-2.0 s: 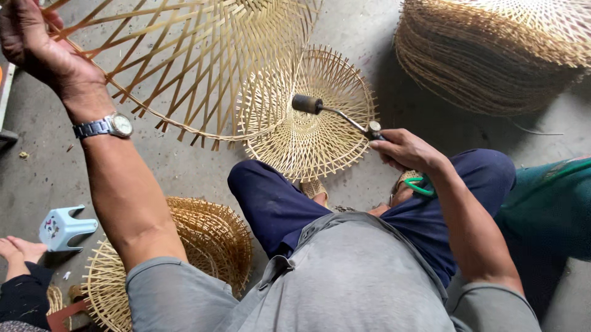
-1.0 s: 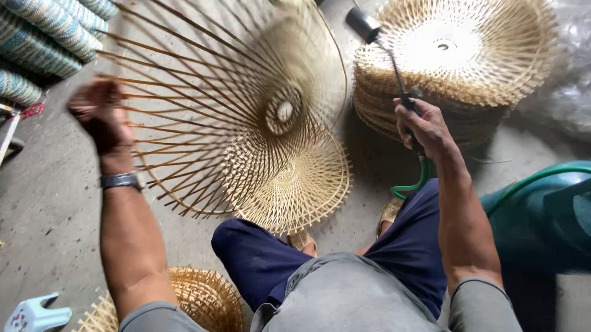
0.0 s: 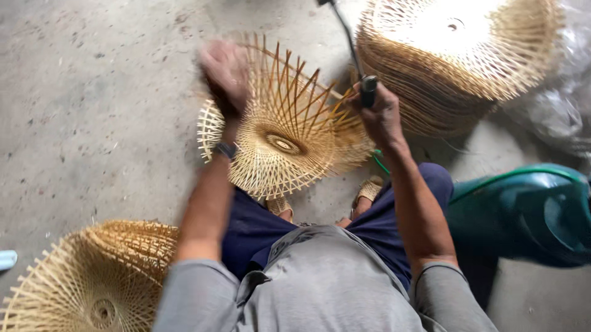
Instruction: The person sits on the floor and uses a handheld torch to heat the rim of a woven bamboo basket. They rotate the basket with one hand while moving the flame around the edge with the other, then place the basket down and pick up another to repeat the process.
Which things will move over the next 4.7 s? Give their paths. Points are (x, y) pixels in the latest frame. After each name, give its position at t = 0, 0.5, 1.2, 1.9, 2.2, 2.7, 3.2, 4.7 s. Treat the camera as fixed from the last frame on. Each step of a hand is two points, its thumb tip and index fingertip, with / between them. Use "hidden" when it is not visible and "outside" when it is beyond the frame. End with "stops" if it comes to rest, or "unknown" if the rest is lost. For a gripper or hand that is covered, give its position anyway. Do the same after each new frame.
handheld gas torch: (355, 57) (306, 74) (424, 74) (312, 48) (327, 37) (353, 23) outside outside
round woven bamboo basket: (284, 140) (268, 128) (271, 99) (245, 72) (242, 65) (237, 31) (246, 32) (246, 51)
left hand: (251, 55)/(248, 53) (314, 122)/(302, 115) (235, 11)/(218, 12) outside outside outside outside outside
right hand: (348, 101)/(357, 95) (314, 119)/(327, 114) (394, 122)/(403, 122) (321, 94)/(321, 98) (331, 87)/(329, 91) (352, 77)/(350, 85) (333, 41)/(334, 50) (358, 44)/(355, 53)

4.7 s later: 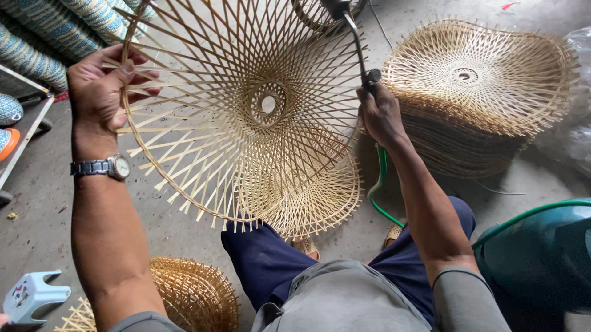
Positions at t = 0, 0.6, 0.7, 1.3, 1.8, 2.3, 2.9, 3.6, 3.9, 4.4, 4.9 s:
handheld gas torch: (361, 57) (381, 103) (379, 116) (337, 92) (368, 85) (359, 73) (371, 64) (390, 100) (377, 104) (372, 133) (368, 128)
round woven bamboo basket: (268, 103) (254, 93) (253, 89) (262, 93) (269, 92) (271, 98) (283, 100) (268, 111) (269, 118) (262, 109) (257, 76)
left hand: (135, 59)/(137, 48) (103, 69)/(107, 59) (100, 69)/(102, 58) (115, 81)/(118, 72) (124, 83)/(128, 75) (133, 87)/(137, 79) (152, 98)/(154, 91) (170, 180)/(166, 172) (174, 197)/(172, 189) (165, 197)/(159, 188) (147, 164)/(138, 155)
right hand: (362, 92)/(361, 99) (379, 133)/(382, 144) (379, 141)/(380, 150) (352, 122)/(353, 129) (369, 119)/(372, 130) (376, 110)/(371, 114) (369, 101)/(366, 106) (391, 128)/(395, 138) (383, 132)/(387, 142) (379, 157)/(383, 167) (372, 157)/(377, 168)

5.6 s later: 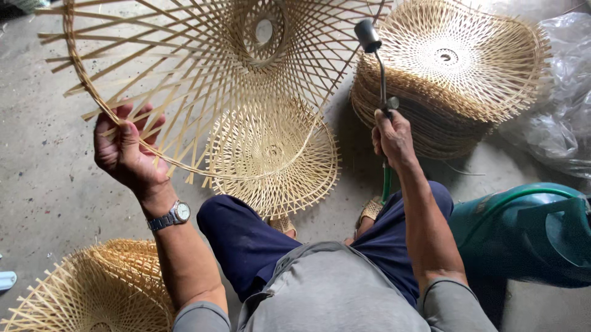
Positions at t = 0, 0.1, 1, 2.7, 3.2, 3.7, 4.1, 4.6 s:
handheld gas torch: (383, 81) (365, 67) outside (282, 154) (320, 127) (351, 98) (382, 89) (368, 69)
round woven bamboo basket: (263, 31) (263, 31) (272, 44) hidden hidden (244, 19) (253, 5) (273, 4)
left hand: (125, 119)/(113, 106) (128, 120)/(115, 106) (140, 129)/(131, 116) unknown
right hand: (374, 111)/(373, 122) (368, 105)/(368, 117) (390, 31)/(385, 41) (306, 175)/(313, 184) (327, 157)/(326, 164) (350, 131)/(348, 136) (375, 119)/(375, 127) (374, 108)/(367, 109)

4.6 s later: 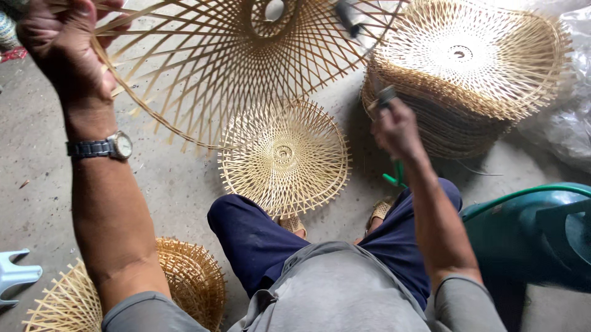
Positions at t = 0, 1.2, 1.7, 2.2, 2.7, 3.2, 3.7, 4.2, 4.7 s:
handheld gas torch: (372, 69) (368, 58) (304, 84) (315, 135) (333, 40) (379, 100) (364, 111) (352, 114) (324, 109)
round woven bamboo basket: (273, 11) (280, 24) (287, 15) (282, 27) (278, 39) (162, 45) (174, 145) (104, 226) outside
left hand: (87, 3)/outside (105, 11)/(107, 5) (125, 14)/(132, 18) unknown
right hand: (379, 108)/(373, 109) (365, 103)/(364, 111) (327, 121)/(324, 125) (337, 160)/(337, 167) (353, 92)/(350, 101) (381, 132)/(380, 141) (370, 141)/(372, 149) (360, 144)/(361, 148) (339, 137)/(347, 146)

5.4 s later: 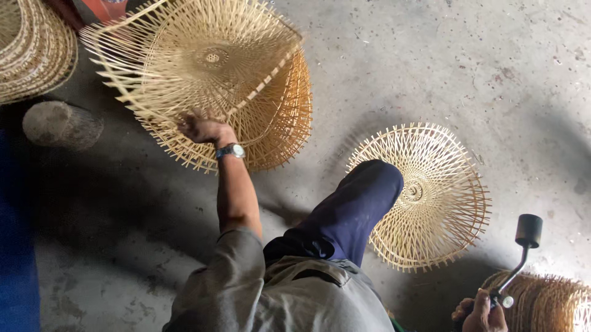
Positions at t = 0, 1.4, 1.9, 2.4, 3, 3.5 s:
handheld gas torch: (517, 269) (493, 264) (498, 263) (515, 289) (549, 297) (540, 290)
round woven bamboo basket: (212, 58) (210, 64) (217, 72) (241, 68) stops
round woven bamboo basket: (414, 192) (414, 192) (414, 192) (414, 192) (414, 192) (425, 172)
left hand: (184, 113)/(177, 115) (201, 121)/(195, 122) (230, 147)/(214, 149) (316, 156)/(309, 143) (403, 194)/(403, 192) (380, 191)/(375, 189)
right hand: (483, 293)/(475, 293) (467, 289)/(460, 290) (469, 283)/(461, 287) (481, 299)/(475, 295) (513, 302)/(511, 300) (510, 293)/(510, 292)

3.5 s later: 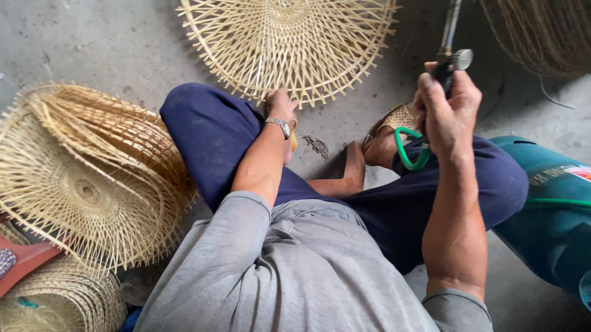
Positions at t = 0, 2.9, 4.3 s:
handheld gas torch: (450, 28) (386, 85) (459, 53)
round woven bamboo basket: (286, 7) outside outside
right hand: (425, 76)/(428, 69) (385, 133)/(388, 137) (430, 97)/(418, 107)

